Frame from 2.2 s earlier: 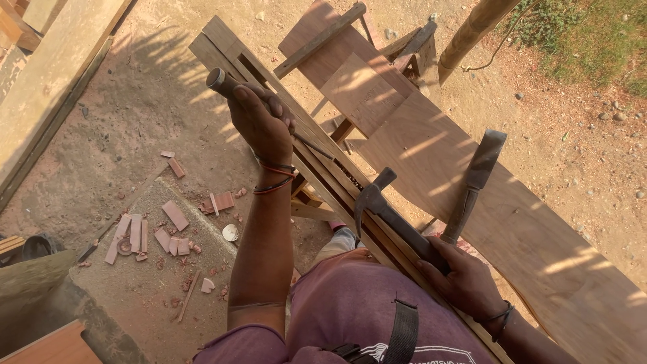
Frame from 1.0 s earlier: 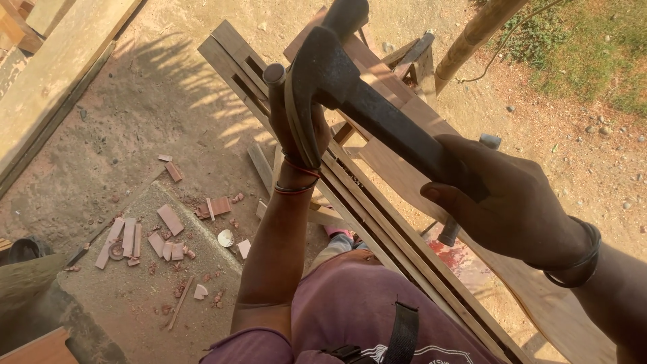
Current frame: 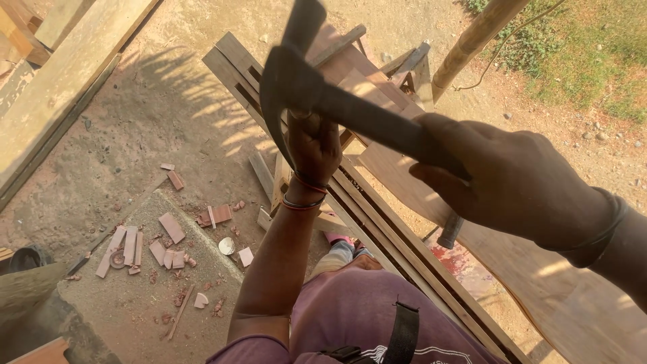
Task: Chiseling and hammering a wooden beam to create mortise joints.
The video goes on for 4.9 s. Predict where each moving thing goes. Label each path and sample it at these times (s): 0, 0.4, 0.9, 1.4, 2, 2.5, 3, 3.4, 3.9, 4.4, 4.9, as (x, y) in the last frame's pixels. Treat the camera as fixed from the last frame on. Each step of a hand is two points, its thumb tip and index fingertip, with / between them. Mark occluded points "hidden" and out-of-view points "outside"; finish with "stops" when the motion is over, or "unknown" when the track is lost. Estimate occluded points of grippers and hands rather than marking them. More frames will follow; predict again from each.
dark claw hammer: (364, 118) (351, 75) (336, 120) (343, 132) (344, 135) (344, 143) (351, 139) (337, 120) (391, 140) (426, 199) (401, 215)
narrow chisel with metal-capped handle: (309, 123) (314, 127) hidden hidden hidden hidden hidden hidden (302, 141) (357, 179) (290, 126)
left hand: (332, 113)/(323, 115) (336, 112)/(322, 110) (325, 114)/(320, 107) (329, 120)/(324, 127) (332, 122)/(324, 127) (331, 121)/(321, 130) (337, 127)/(325, 127) (335, 130)/(328, 128) (297, 132)/(309, 128) (359, 173)/(356, 160) (251, 84)/(273, 96)
right hand: (424, 168)/(426, 118) (424, 170)/(427, 103) (400, 180)/(393, 120) (404, 187)/(364, 131) (404, 195)/(361, 135) (399, 199)/(362, 139) (398, 196)/(379, 130) (404, 199)/(383, 130) (424, 212)/(419, 158) (434, 248)/(444, 214) (415, 266)/(422, 230)

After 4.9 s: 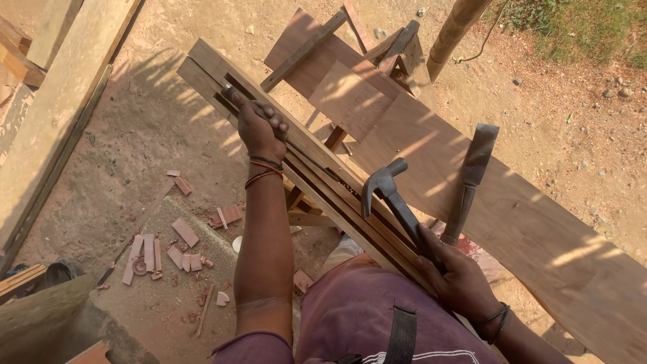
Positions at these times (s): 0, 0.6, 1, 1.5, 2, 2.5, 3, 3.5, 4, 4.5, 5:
dark claw hammer: (400, 210) (400, 228) (399, 230) (400, 231) (400, 231) (403, 225) (349, 83) (294, 128) (310, 161) (331, 173) (332, 172)
narrow chisel with metal-capped handle: (276, 131) (256, 122) (259, 121) (257, 123) (252, 140) (266, 135) (297, 145) (299, 147) (301, 149) stops
left hand: (228, 95)/(254, 103) (213, 92)/(246, 98) (222, 91)/(253, 100) (218, 95)/(251, 101) (204, 124)/(238, 121) (259, 127)/(274, 119) (318, 126)/(312, 128) (320, 126)/(317, 118) (323, 136)/(306, 129) (325, 139)/(314, 141) (327, 138)/(314, 136)
right hand: (419, 261)/(424, 223) (432, 274)/(421, 238) (432, 275)/(420, 238) (433, 274)/(420, 238) (432, 274)/(420, 238) (439, 269)/(427, 231) (442, 200)/(448, 124) (411, 219)/(374, 145) (398, 226)/(353, 159) (412, 231)/(366, 172) (415, 223)/(361, 169)

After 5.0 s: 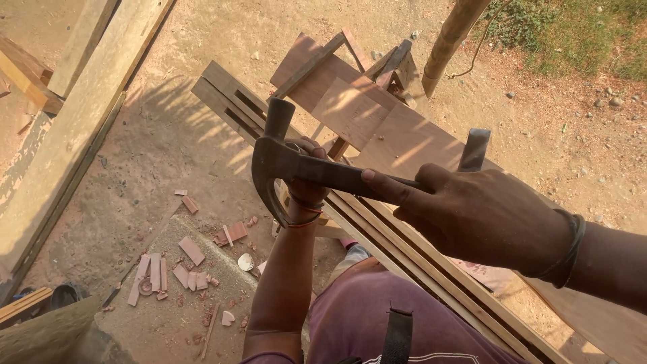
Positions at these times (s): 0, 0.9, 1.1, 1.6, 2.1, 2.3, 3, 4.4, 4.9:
dark claw hammer: (330, 174) (327, 174) (338, 176) (394, 169) (424, 235) (415, 247) stops
narrow chisel with metal-capped handle: (303, 160) hidden hidden (343, 200) (274, 136) (281, 140) (261, 133) stops
left hand: (325, 146)/(313, 145) (328, 148)/(318, 149) (327, 149)/(318, 150) (357, 197)/(346, 173) (239, 111)/(266, 117) (237, 112)/(267, 119) (212, 114)/(249, 111) (226, 109)/(258, 116) (236, 109)/(265, 117)
right hand: (410, 220)/(356, 170) (410, 228)/(384, 175) (415, 227)/(369, 174) (434, 230)/(430, 174) (457, 274)/(447, 233) (453, 286)/(437, 252) (446, 287)/(434, 249) stops

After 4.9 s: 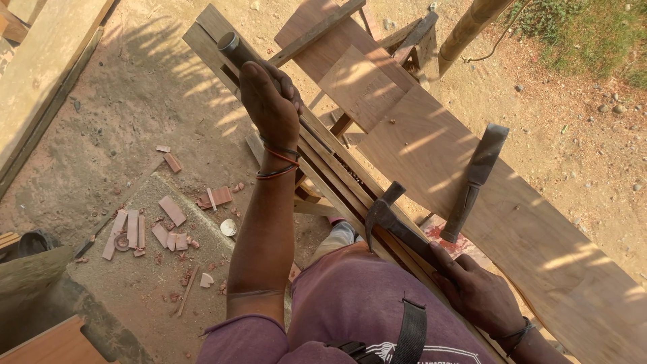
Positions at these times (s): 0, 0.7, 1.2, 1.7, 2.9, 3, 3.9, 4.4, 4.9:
dark claw hammer: (408, 236) outside (326, 55) (335, 116) (338, 129) (323, 105) (368, 147) (428, 211) (407, 236)
narrow chisel with metal-capped handle: (273, 96) (302, 119) (300, 119) hidden hidden hidden hidden (288, 108) (272, 96)
left hand: (246, 64)/(277, 78) (324, 99)/(317, 101) (320, 99)/(314, 102) (325, 107)/(322, 101) (332, 112)/(320, 109) (342, 120)/(325, 111) (333, 119)/(322, 111) (242, 69)/(274, 81) (218, 61)/(260, 68)
right hand: (440, 280)/(434, 243) (448, 141)/(471, 36) (431, 165)/(418, 71) (413, 185)/(373, 116) (415, 203)/(378, 132) (419, 203)/(416, 122) (425, 210)/(428, 141) (447, 261)/(456, 225) (440, 275)/(437, 241)

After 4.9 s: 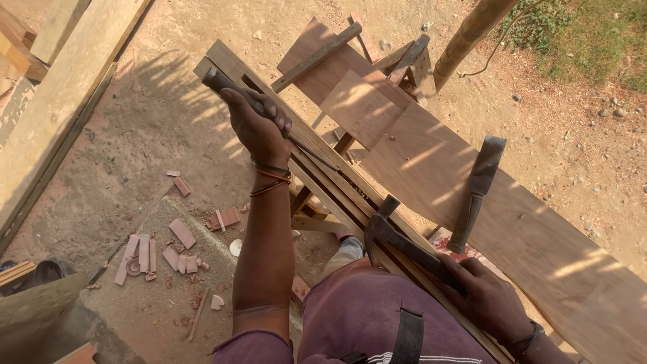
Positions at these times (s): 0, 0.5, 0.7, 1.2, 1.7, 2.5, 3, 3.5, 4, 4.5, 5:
dark claw hammer: (410, 249) (407, 248) (407, 249) (408, 250) (415, 241) (331, 147) (342, 150) (340, 137) (335, 162) (344, 155) (347, 155)
left hand: (219, 93)/(259, 97) (243, 90)/(272, 101) (245, 90)/(274, 102) (240, 95)/(270, 103) (257, 113)/(281, 111) (331, 123)/(323, 125) (328, 131)/(316, 115) (332, 134)/(323, 121) (334, 135)/(320, 123) (331, 136)/(325, 128) (331, 139)/(324, 132)
right hand: (445, 287)/(440, 253) (441, 287)/(435, 254) (441, 287)/(436, 254) (441, 287)/(437, 255) (446, 278)/(443, 244) (411, 210)/(366, 140) (412, 203)/(372, 139) (427, 208)/(426, 156) (424, 227)/(428, 172) (418, 228)/(413, 167) (418, 225)/(401, 166)

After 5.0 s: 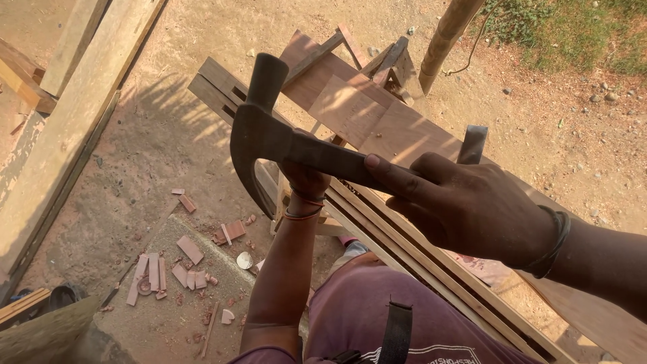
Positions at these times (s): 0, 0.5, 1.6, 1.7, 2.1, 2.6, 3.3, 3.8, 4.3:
dark claw hammer: (323, 157) (333, 164) (417, 249) (414, 243) (410, 245) (411, 246) (411, 247) (414, 240) (309, 65)
narrow chisel with metal-capped handle: hidden hidden (272, 135) (263, 128) (262, 124) (262, 126) (274, 121) (266, 144) (282, 150)
left hand: (317, 147)/(311, 142) (315, 148)/(313, 144) (219, 103)/(256, 106) (215, 105)/(254, 108) (232, 103)/(264, 113) (233, 106)/(263, 116) (257, 107)/(279, 109) (254, 131)/(269, 125) (295, 134)/(296, 136)
right hand: (398, 218)/(371, 162) (402, 220)/(372, 157) (447, 284)/(441, 250) (448, 283)/(439, 249) (446, 285)/(437, 252) (446, 284)/(437, 251) (445, 284)/(436, 251) (447, 278)/(441, 244) (405, 166)/(389, 85)

